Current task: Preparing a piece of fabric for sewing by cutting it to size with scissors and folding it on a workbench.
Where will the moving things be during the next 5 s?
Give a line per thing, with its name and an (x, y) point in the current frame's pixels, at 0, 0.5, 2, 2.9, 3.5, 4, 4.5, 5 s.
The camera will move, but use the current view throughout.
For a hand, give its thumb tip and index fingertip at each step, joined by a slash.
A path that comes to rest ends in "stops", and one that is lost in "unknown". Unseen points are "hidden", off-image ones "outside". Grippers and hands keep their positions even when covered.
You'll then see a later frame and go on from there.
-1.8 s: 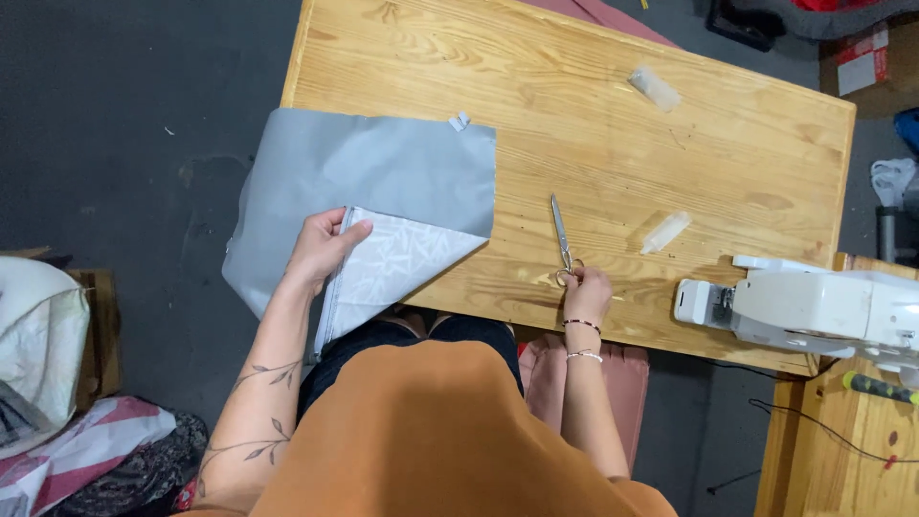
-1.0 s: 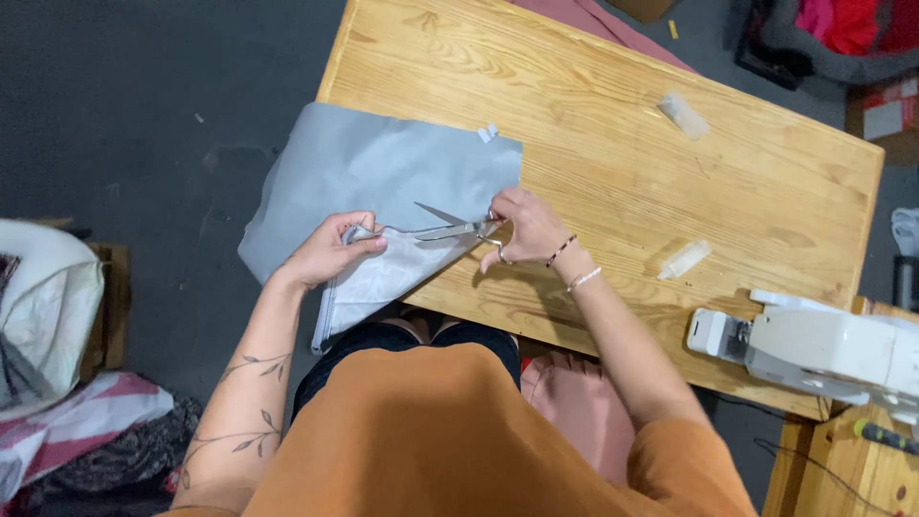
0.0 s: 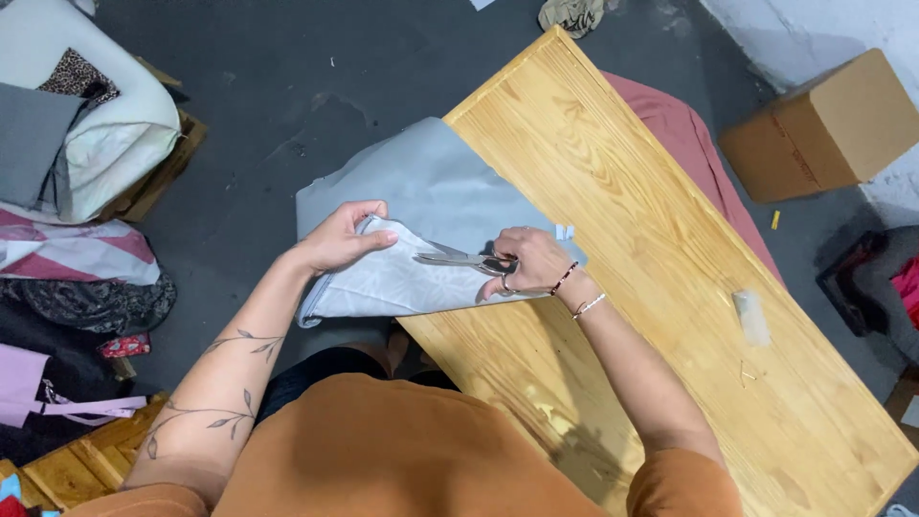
metal scissors: (471, 260) (476, 266) (469, 262) (459, 259) (459, 257) (455, 257) (478, 257) (586, 337)
left hand: (399, 237)/(381, 236) (428, 241)/(405, 240) (414, 239)/(392, 237) (420, 250)/(405, 233) (418, 247)/(398, 226) (420, 251)/(403, 227) (428, 257)/(411, 234) (395, 208)/(393, 211)
right hand: (480, 303)/(508, 267) (480, 305)/(512, 280) (473, 297)/(507, 277) (457, 303)/(497, 271) (459, 296)/(497, 275) (456, 297)/(493, 276) (473, 282)/(507, 281) (560, 355)/(577, 379)

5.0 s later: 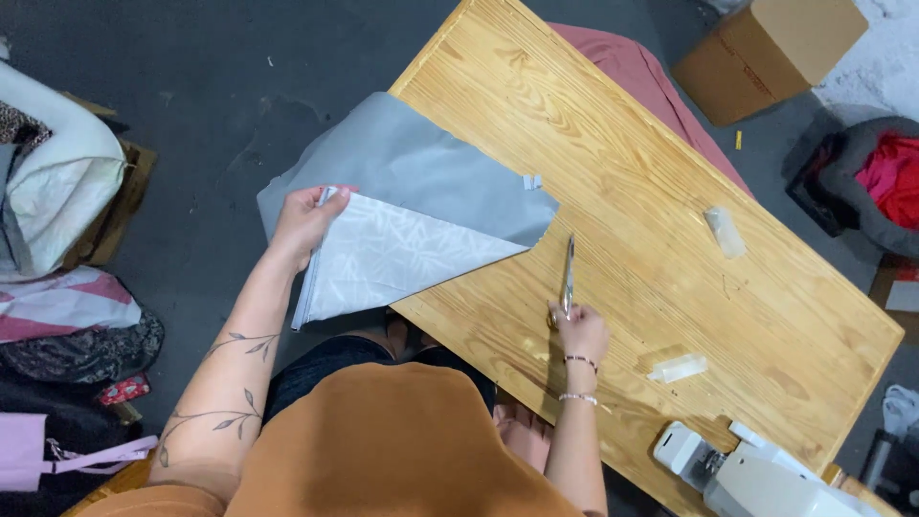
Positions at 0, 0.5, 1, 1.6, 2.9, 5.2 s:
grey fabric piece: (398, 204) (394, 206) (392, 205) (392, 212) (394, 226) (453, 112)
metal scissors: (569, 281) (585, 297) stops
left hand: (352, 189)/(351, 193) (339, 193)/(341, 195) (312, 202)/(321, 214) (336, 237)/(339, 243) (416, 325)/(414, 321) (553, 232)/(549, 226)
right hand: (547, 304)/(567, 324) (525, 266)/(541, 251) (463, 238)/(464, 236) (475, 263)/(474, 258) (519, 188)/(542, 172) (698, 292)/(714, 284)

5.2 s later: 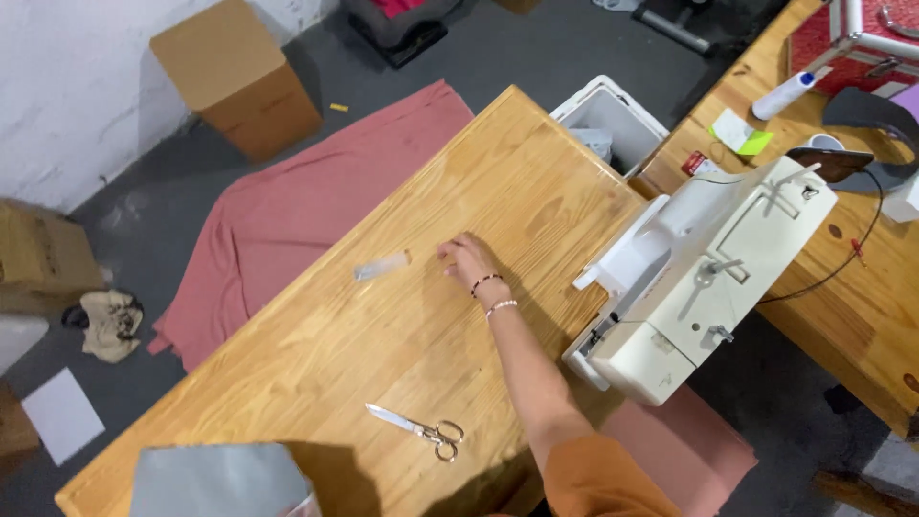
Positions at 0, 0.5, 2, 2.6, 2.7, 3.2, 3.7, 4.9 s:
grey fabric piece: (223, 485) outside outside outside outside outside outside outside
metal scissors: (419, 429) (419, 429) (419, 429) (419, 429) (419, 429) (419, 429) (411, 424) (434, 408)
translucent greyish plastic case: (382, 266) (382, 266) (422, 325) (448, 360) (444, 370) (432, 392) (351, 374) (359, 379)
left hand: (340, 481)/(333, 480) (430, 445)/(409, 412) (431, 336)/(416, 315) (434, 377)/(432, 353) (431, 386)/(430, 362) (443, 414)/(412, 363) (364, 422)/(334, 402) outside
right hand: (447, 273)/(441, 257) (457, 269)/(451, 276) (485, 333)/(515, 297) (469, 376)/(455, 352) (470, 384)/(455, 362) (442, 411)/(419, 382) (434, 446)/(426, 425) outside

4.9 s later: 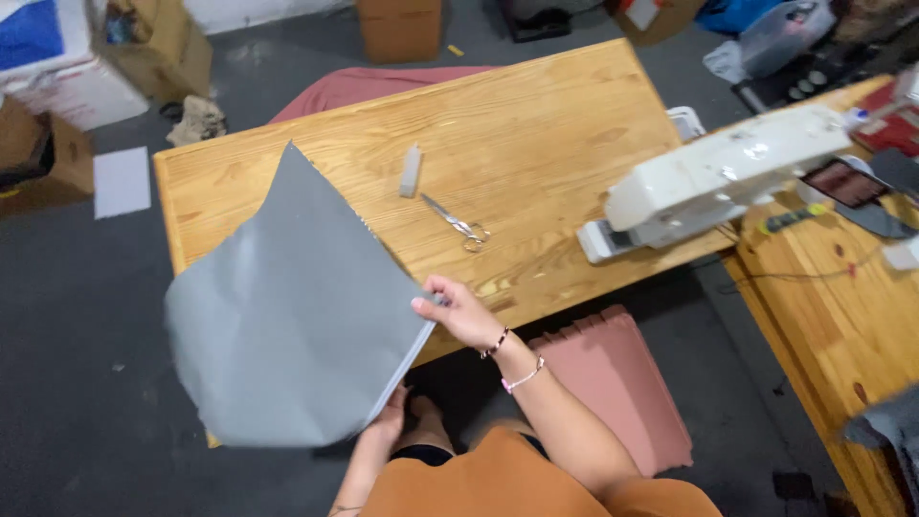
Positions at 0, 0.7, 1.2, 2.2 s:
grey fabric piece: (294, 316) (486, 407) (610, 407) outside
left hand: (372, 377)/(375, 365) (533, 436)/(548, 428) (590, 392)/(610, 396) (913, 438)/outside
right hand: (413, 303)/(427, 306) outside outside outside

